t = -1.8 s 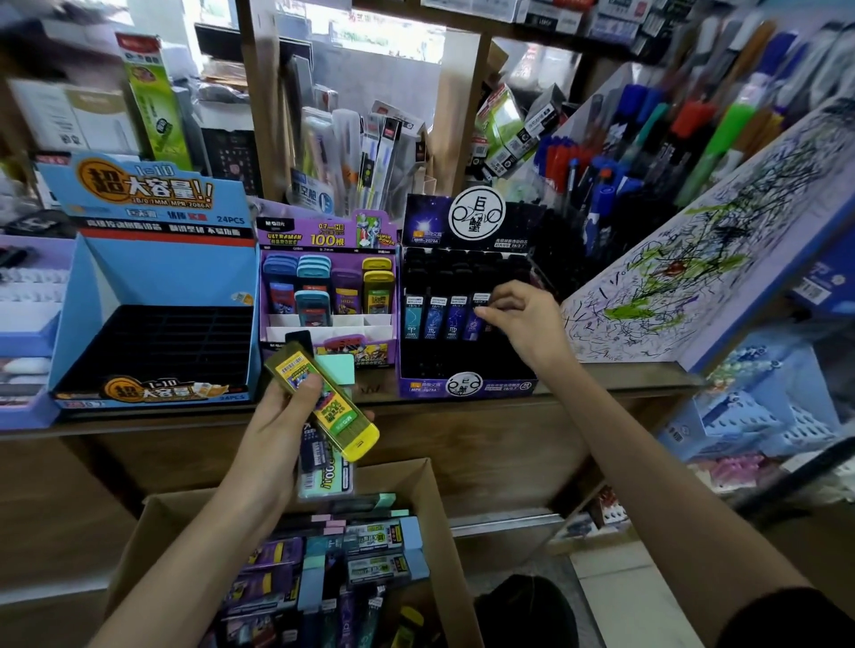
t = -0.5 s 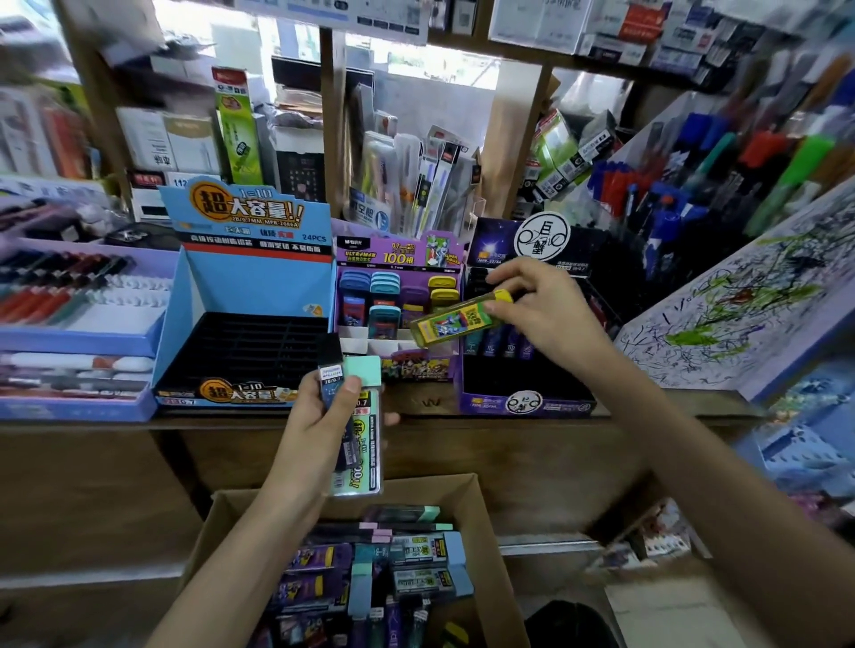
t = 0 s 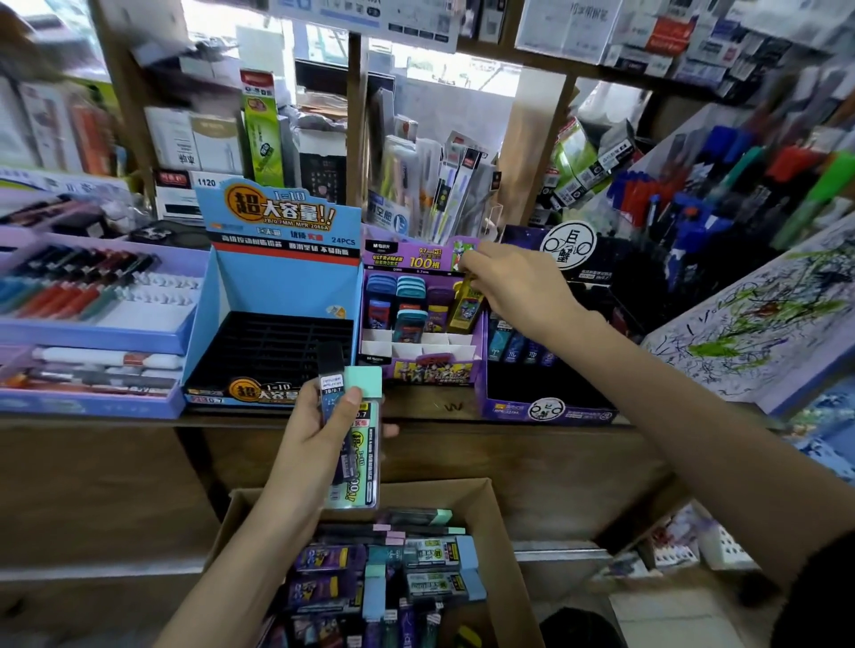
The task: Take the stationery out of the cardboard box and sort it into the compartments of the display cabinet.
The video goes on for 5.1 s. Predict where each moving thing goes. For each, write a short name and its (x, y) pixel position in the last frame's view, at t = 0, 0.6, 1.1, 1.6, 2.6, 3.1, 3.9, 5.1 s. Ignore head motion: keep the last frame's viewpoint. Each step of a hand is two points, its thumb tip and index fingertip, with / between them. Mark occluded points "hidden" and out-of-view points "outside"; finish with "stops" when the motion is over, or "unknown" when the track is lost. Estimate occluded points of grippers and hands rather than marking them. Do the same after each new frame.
slim dark blue lead tube: (335, 401) (332, 410) (387, 390) (598, 326) (577, 343) stops
wide lead case with mint cap: (359, 438) (357, 444) (391, 465) (425, 461) (446, 456) (379, 429) (332, 288) (334, 303)
left hand: (353, 388)/(357, 377) (354, 395)/(357, 379) (406, 416)/(403, 392) (448, 422)/(444, 397) (469, 419)/(466, 394) (400, 393)/(398, 366) (273, 400)/(269, 365) (319, 617)/(322, 592)
right hand: (482, 271)/(467, 257) (458, 291)/(452, 265) (387, 350)/(388, 355) (611, 292)/(613, 289) (592, 312)/(592, 299) (398, 368)/(392, 360) (330, 261)/(330, 250) (409, 568)/(406, 567)

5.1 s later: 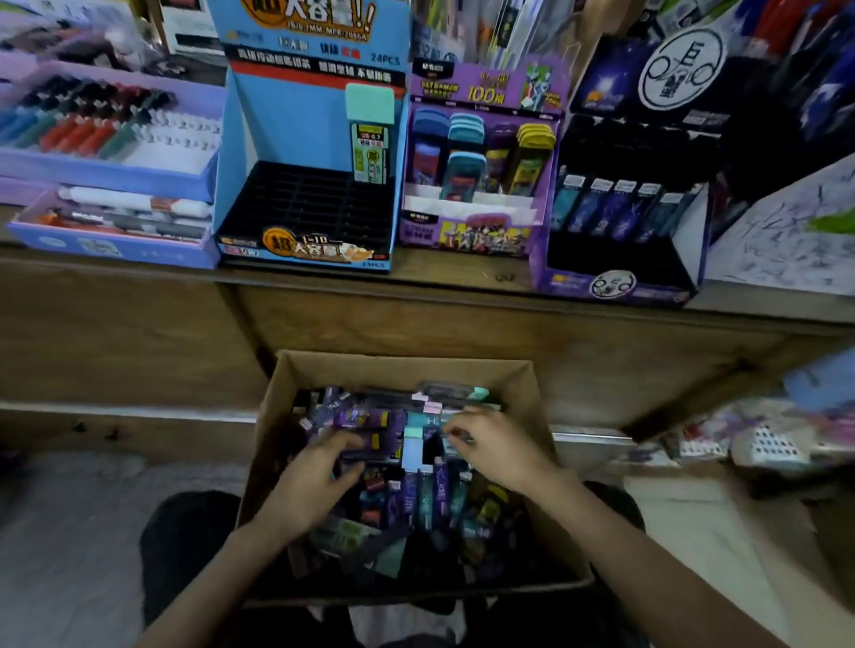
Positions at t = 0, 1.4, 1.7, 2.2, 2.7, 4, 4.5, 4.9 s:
wide lead case with pink cap: hidden (386, 406) (400, 413) (401, 417) (415, 444) (414, 291) (428, 253) (426, 249)
purple lead refill case: (366, 442) (372, 448) (372, 430) (360, 423) (354, 408) (419, 348) (443, 284) (451, 270)
slim teal lead tube: hidden hidden hidden hidden (399, 456) (437, 341) (551, 268) (708, 173)
left hand: (361, 461)/(364, 443) (374, 479)/(366, 447) (371, 470)/(355, 444) (362, 458)/(349, 439) (356, 383)/(374, 393) (440, 321)/(422, 303) (435, 260)/(439, 247) (433, 259)/(438, 248)
right hand: (446, 430)/(442, 430) (417, 437)/(408, 397) (420, 450)/(417, 417) (424, 429)/(414, 402) (425, 455)/(411, 432) (439, 371)/(448, 322) (554, 269)/(557, 251) (712, 172)/(724, 159)

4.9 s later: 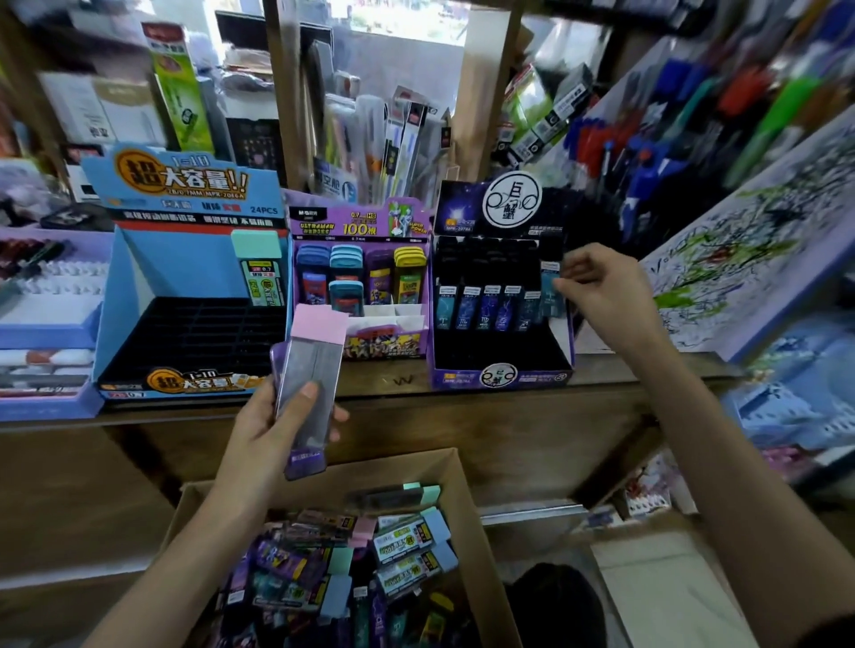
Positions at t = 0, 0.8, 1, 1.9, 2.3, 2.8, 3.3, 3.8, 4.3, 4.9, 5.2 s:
wide lead case with pink cap: (313, 374) (339, 385) (338, 384) (324, 369) (297, 354) (251, 366) (225, 246) (223, 265) (226, 269) (217, 269) (217, 269)
purple lead refill case: (294, 421) (320, 431) (319, 430) (271, 379) (263, 386) (189, 392) (71, 423) (85, 416) (89, 409) (294, 347) (388, 284)
slim teal lead tube: (550, 278) (549, 303) stops
left hand: (314, 387)/(325, 371) (344, 395)/(354, 377) (345, 395)/(354, 376) (308, 390)/(303, 372) (297, 405)/(287, 376) (193, 391)/(212, 383) (51, 404)/(85, 413) (67, 401)/(93, 409) (70, 392)/(101, 399) (292, 339)/(310, 344) (301, 332)/(289, 298)
right hand: (553, 278)/(557, 268) (555, 297)/(567, 251) (557, 301)/(562, 252) (328, 339)/(341, 352) (245, 345)/(283, 361) (207, 297)/(211, 300) (170, 208)/(188, 210) (160, 228)/(175, 232) (181, 231)/(185, 217) (296, 321)/(293, 307) (398, 249)/(396, 237)

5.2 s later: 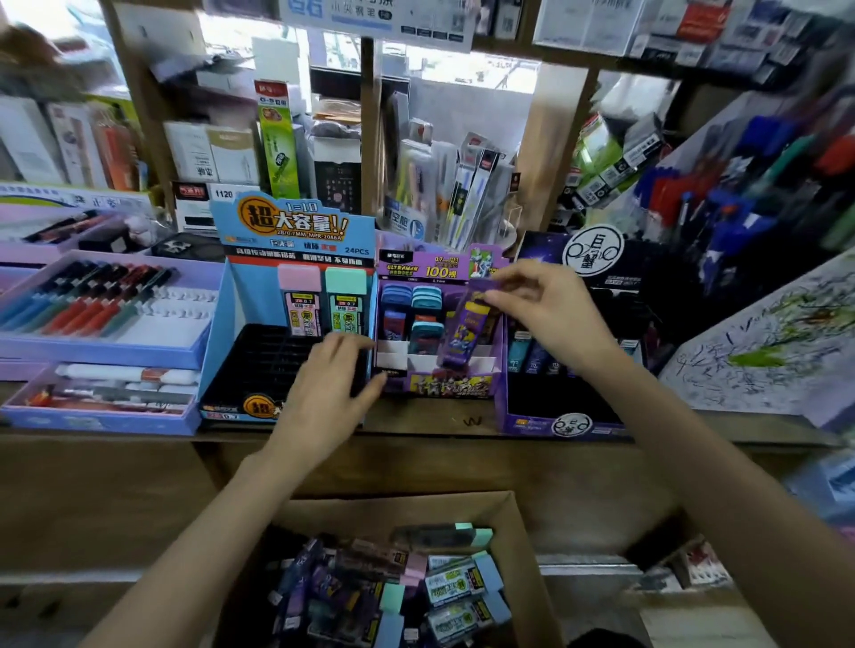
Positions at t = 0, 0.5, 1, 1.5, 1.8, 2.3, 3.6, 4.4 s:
wide lead case with mint cap: hidden hidden outside outside outside outside (389, 630) (379, 644)
yellow lead refill case: hidden hidden outside outside outside hidden outside (392, 587)
slim blue-violet lead tube: hidden hidden hidden hidden hidden hidden outside (470, 549)
slim blue constellation lead tube: hidden hidden hidden hidden hidden hidden (409, 588) (382, 491)
slim blue lead tube with grey back: hidden hidden outside outside outside outside (378, 646) (362, 562)
left hand: (383, 368)/(372, 335) (378, 375)/(360, 341) (375, 529)/(379, 506) outside outside outside outside/(403, 633) (391, 562)/(384, 531)
right hand: (484, 296)/(484, 285) (462, 298)/(463, 282) (480, 431)/(470, 416) outside outside outside (406, 623)/(409, 622) (483, 574)/(467, 536)

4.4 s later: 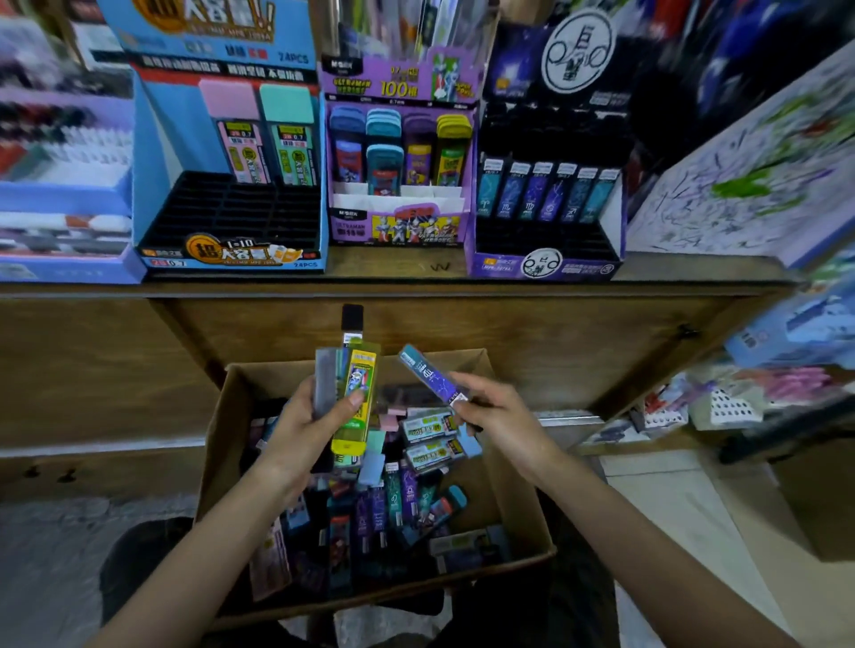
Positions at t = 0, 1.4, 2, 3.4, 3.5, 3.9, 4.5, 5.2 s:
wide lead case with mint cap: (347, 448) (381, 299) (377, 286) (306, 227) (304, 226) (291, 219) (304, 223) (309, 225)
yellow lead refill case: (355, 399) (380, 249) (382, 236) (466, 78) (458, 83) (445, 98) (454, 122) (461, 106)
slim blue-violet lead tube: (438, 382) (494, 191) stops
slim blue constellation lead tube: (350, 337) (362, 175) (370, 177) (309, 164) (309, 164) (304, 167) (313, 173) (318, 171)
slim blue lead tube with grey back: (326, 383) (336, 212) (328, 194) (253, 158) (252, 157) (242, 155) (258, 162) (264, 163)
left hand: (362, 396)/(356, 374) (386, 262)/(379, 236) (390, 244)/(383, 226) (331, 203)/(330, 191) (330, 205)/(327, 192) (325, 207)/(321, 195) (334, 214)/(331, 201) (336, 215)/(333, 199)
right hand: (451, 404)/(435, 371) (494, 175)/(502, 156) (380, 221)/(383, 228) (483, 54)/(489, 41) (464, 63)/(471, 50) (444, 68)/(453, 58) (455, 98)/(456, 87) (466, 63)/(460, 50)

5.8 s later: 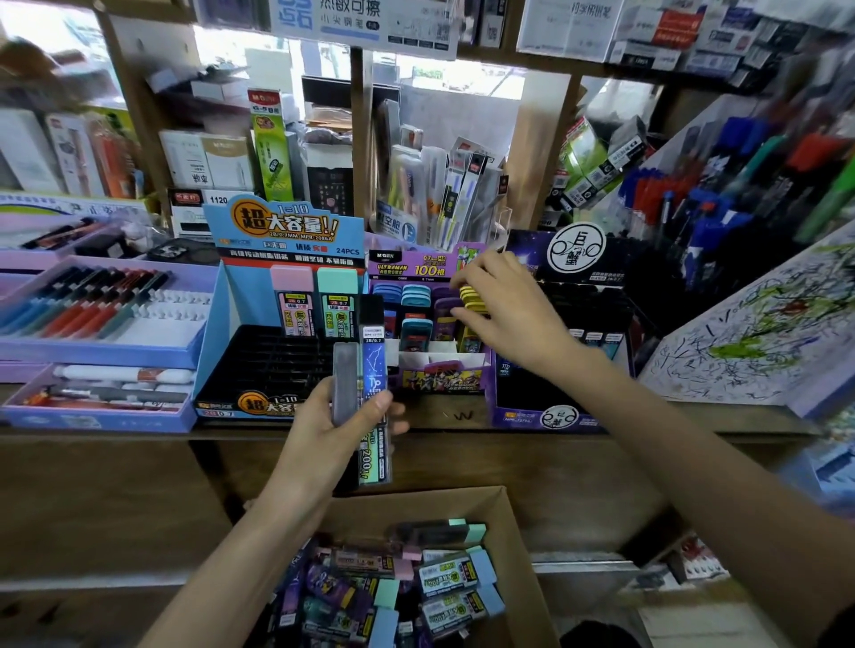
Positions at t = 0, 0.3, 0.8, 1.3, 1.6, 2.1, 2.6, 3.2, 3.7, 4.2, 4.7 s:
wide lead case with mint cap: (374, 444) (393, 453) (450, 425) (453, 429) (459, 430) (453, 429) (344, 302) (326, 313) (336, 309) stops
slim blue constellation lead tube: (373, 350) (399, 360) (570, 317) (536, 350) (531, 352) hidden hidden (530, 351) stops
slim blue lead tube with grey back: (346, 393) (369, 398) (428, 397) (434, 403) (440, 404) (430, 401) (234, 389) (212, 409) (228, 402) (280, 405) (325, 394)
left hand: (387, 395)/(384, 373) (413, 404)/(410, 384) (463, 404)/(463, 385) (467, 407)/(468, 386) (473, 408)/(473, 385) (464, 406)/(468, 381) (270, 375)/(265, 388) (219, 385)/(218, 401) (233, 381)/(244, 393) (291, 384)/(293, 367) (306, 380)/(299, 374)
right hand: (449, 308)/(452, 282) (394, 330)/(399, 324) (574, 299)/(586, 284) (533, 334)/(534, 317) (531, 332)/(539, 336) (464, 366)/(461, 376) (372, 261)/(374, 260) (327, 289)/(331, 280) (345, 281)/(351, 270) (277, 337)/(280, 360) (364, 416)/(349, 424)

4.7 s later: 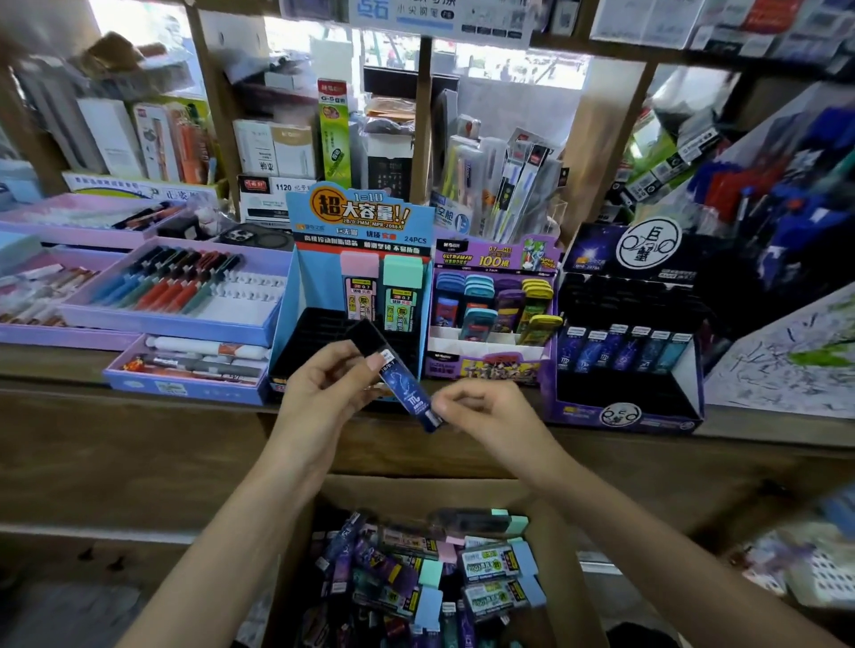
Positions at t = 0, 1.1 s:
slim blue lead tube with grey back: (397, 377) (624, 337)
left hand: (380, 362)/(374, 356) (547, 408)/(536, 379)
right hand: (432, 400)/(420, 407) (635, 314)/(639, 301)

